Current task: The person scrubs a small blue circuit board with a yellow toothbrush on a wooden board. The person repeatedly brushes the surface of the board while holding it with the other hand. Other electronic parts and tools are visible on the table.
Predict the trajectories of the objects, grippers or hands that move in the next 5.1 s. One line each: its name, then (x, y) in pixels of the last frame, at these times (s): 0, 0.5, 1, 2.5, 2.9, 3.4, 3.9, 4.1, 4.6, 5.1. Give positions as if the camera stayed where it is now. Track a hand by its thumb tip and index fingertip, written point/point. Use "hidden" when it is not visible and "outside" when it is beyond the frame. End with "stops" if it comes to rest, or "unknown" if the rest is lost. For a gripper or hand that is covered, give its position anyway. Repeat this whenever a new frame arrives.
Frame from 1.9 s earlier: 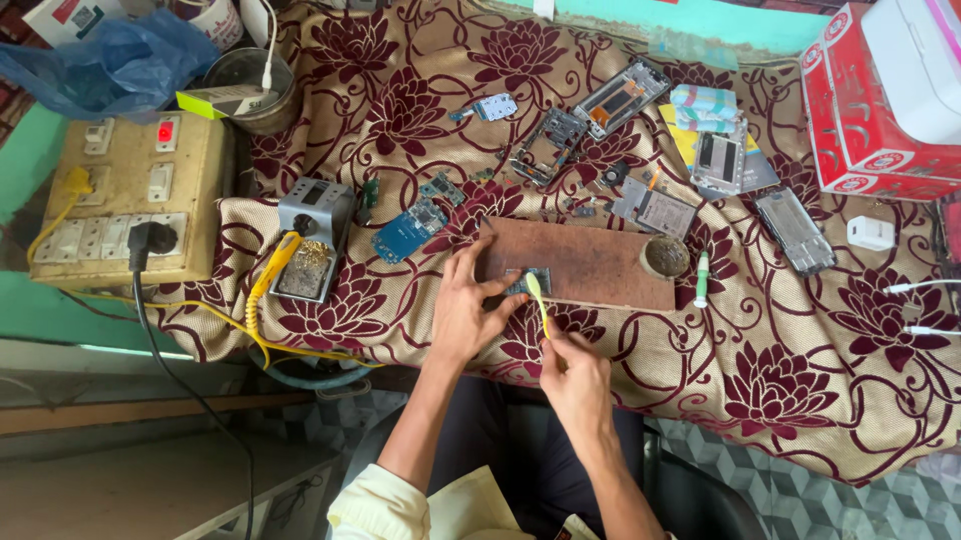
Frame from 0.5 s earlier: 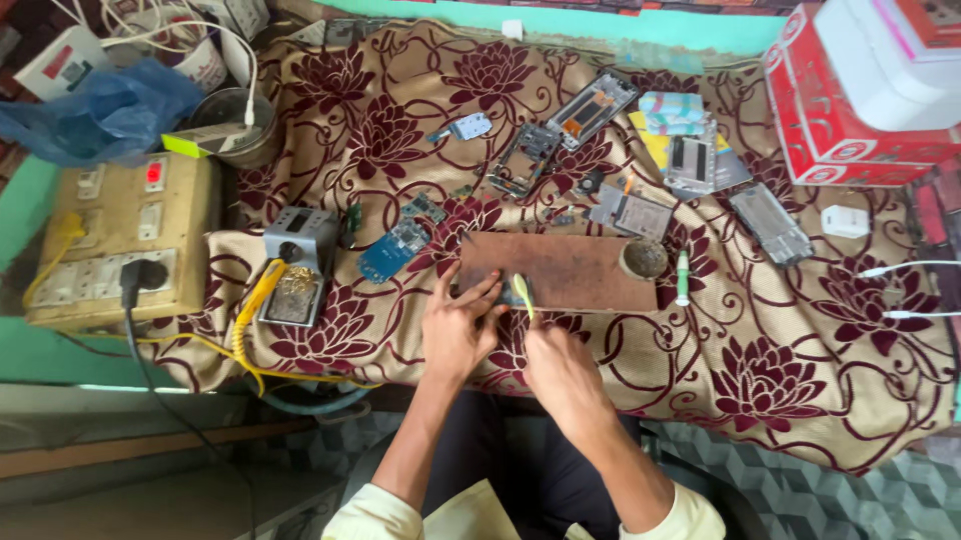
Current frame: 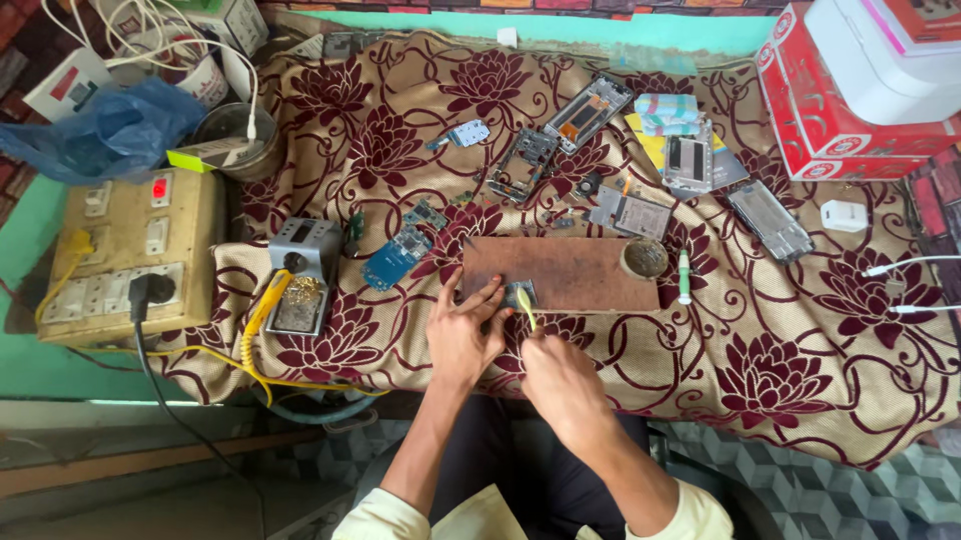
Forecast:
small blue circuit board: (512, 295) (514, 291) (511, 295) (534, 300) (536, 301) (542, 299) (546, 293) stops
yellow toothbrush: (536, 330) (539, 351) (559, 322) (584, 296) (580, 298) (585, 297) stops
left hand: (506, 310)/(500, 289) (507, 307)/(499, 289) (507, 312)/(493, 270) (509, 301)/(517, 278) (509, 303)/(520, 280) (511, 302)/(520, 281) (512, 302)/(521, 287) stops
right hand: (539, 357)/(536, 345) (539, 389)/(539, 374) (557, 340)/(562, 317) (568, 306)/(562, 301) (566, 308)/(562, 307) (570, 306)/(565, 305) stops

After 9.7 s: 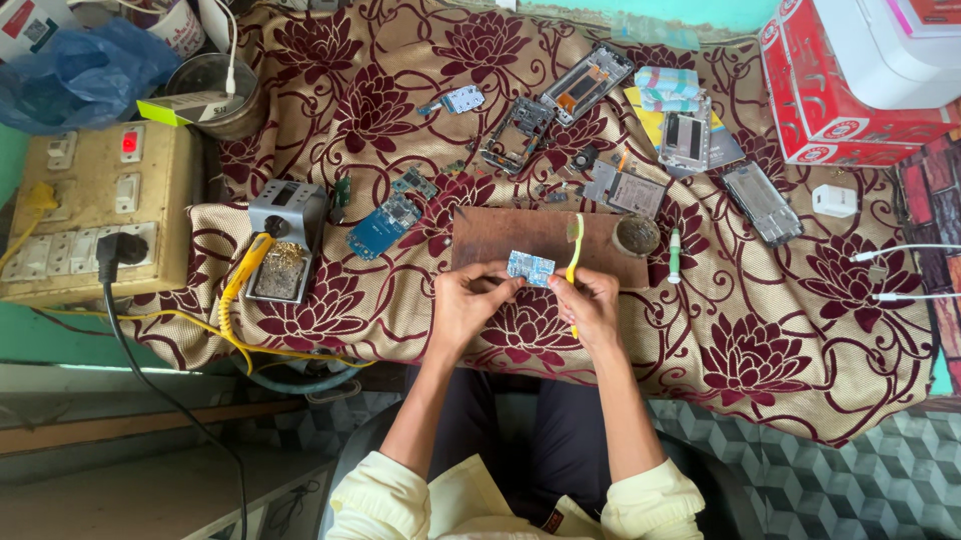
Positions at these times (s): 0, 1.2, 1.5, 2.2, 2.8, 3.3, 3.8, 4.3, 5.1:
left hand: (515, 283)/(512, 268) (506, 282)/(509, 266) (511, 285)/(509, 261) (519, 286)/(499, 249) (521, 294)/(518, 269) (529, 298)/(515, 278) (515, 281)/(520, 277) (524, 304)/(523, 277) (503, 267)/(513, 252)

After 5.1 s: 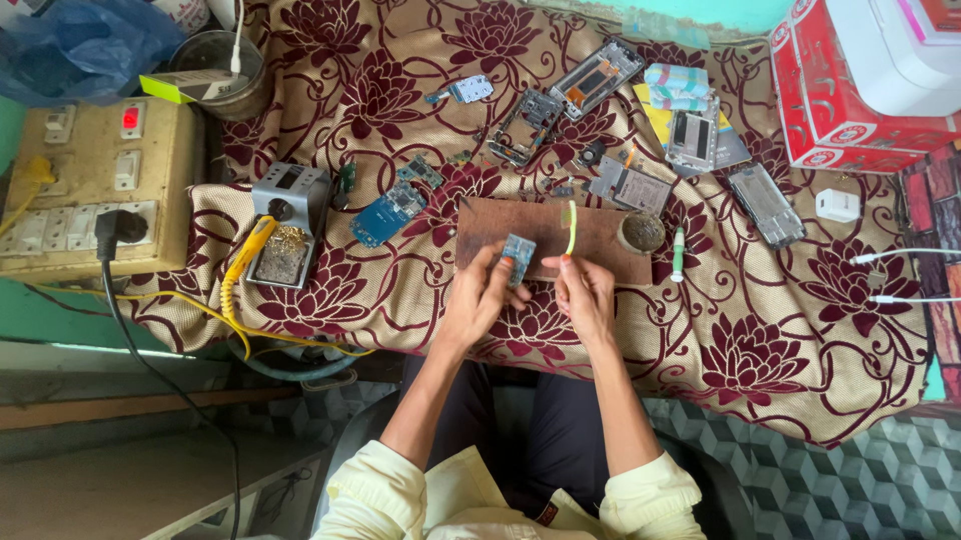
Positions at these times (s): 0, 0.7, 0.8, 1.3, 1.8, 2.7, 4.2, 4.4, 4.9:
small blue circuit board: (515, 260) (498, 235) (497, 232) (488, 233) (495, 239) stops
yellow toothbrush: (568, 260) (540, 267) (533, 275) (531, 277) (532, 267) (540, 277) stops
left hand: (506, 261)/(516, 246) (497, 251)/(484, 218) (496, 251)/(488, 222) (491, 254)/(484, 230) (493, 254)/(486, 233) (494, 251)/(485, 230) (490, 258)/(481, 223) (491, 260)/(485, 228) (507, 260)/(489, 234)
right hand: (563, 261)/(545, 264) (545, 274)/(536, 245) (544, 297)/(531, 288) (542, 284)/(525, 266) (537, 268)/(527, 250) (538, 274)/(529, 261) (528, 278)/(520, 237) (531, 284)/(521, 246) (535, 290)/(521, 240)

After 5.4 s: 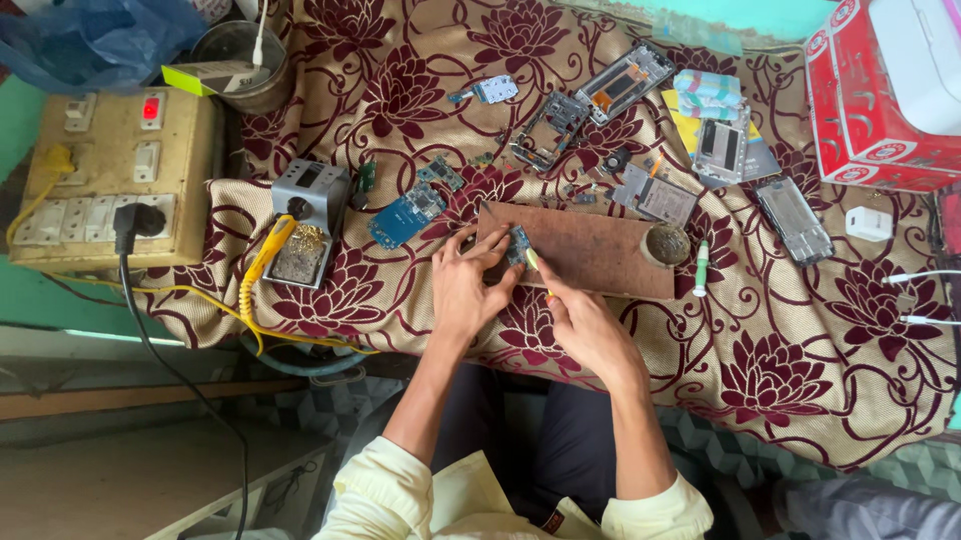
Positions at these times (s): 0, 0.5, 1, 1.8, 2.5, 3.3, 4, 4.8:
yellow toothbrush: (551, 294) (552, 296) (553, 296) (547, 285) (551, 282) (549, 279) (550, 283) (537, 271)
right hand: (548, 296)/(534, 248) (549, 297)/(536, 250) (547, 296)/(534, 247) (551, 294)/(533, 250) (551, 295)/(534, 247) (557, 290)/(537, 241) (553, 298)/(538, 255) (533, 271)/(515, 226)

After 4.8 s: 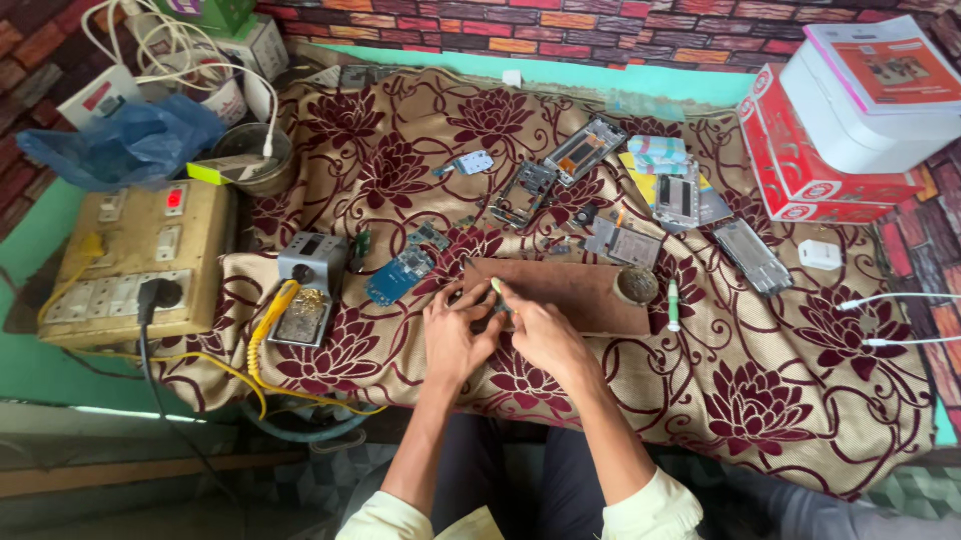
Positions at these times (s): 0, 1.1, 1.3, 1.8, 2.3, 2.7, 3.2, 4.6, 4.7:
yellow toothbrush: (522, 318) (527, 313) (538, 335) (543, 341) (570, 350) (563, 348) (540, 341) (516, 314) (525, 328)
left hand: (500, 319)/(494, 296) (502, 316)/(492, 298) (503, 316)/(494, 297) (497, 316)/(494, 297) (492, 315)/(488, 295) (481, 308)/(476, 294) (487, 312)/(484, 294) (495, 316)/(484, 298) (495, 314)/(484, 297)
right hand: (519, 318)/(499, 278) (523, 312)/(507, 269) (539, 344)/(525, 301) (542, 341)/(529, 295) (561, 355)/(549, 331) (570, 355)/(565, 319) (541, 343)/(528, 314) (519, 320)/(500, 288) (529, 339)/(509, 312)

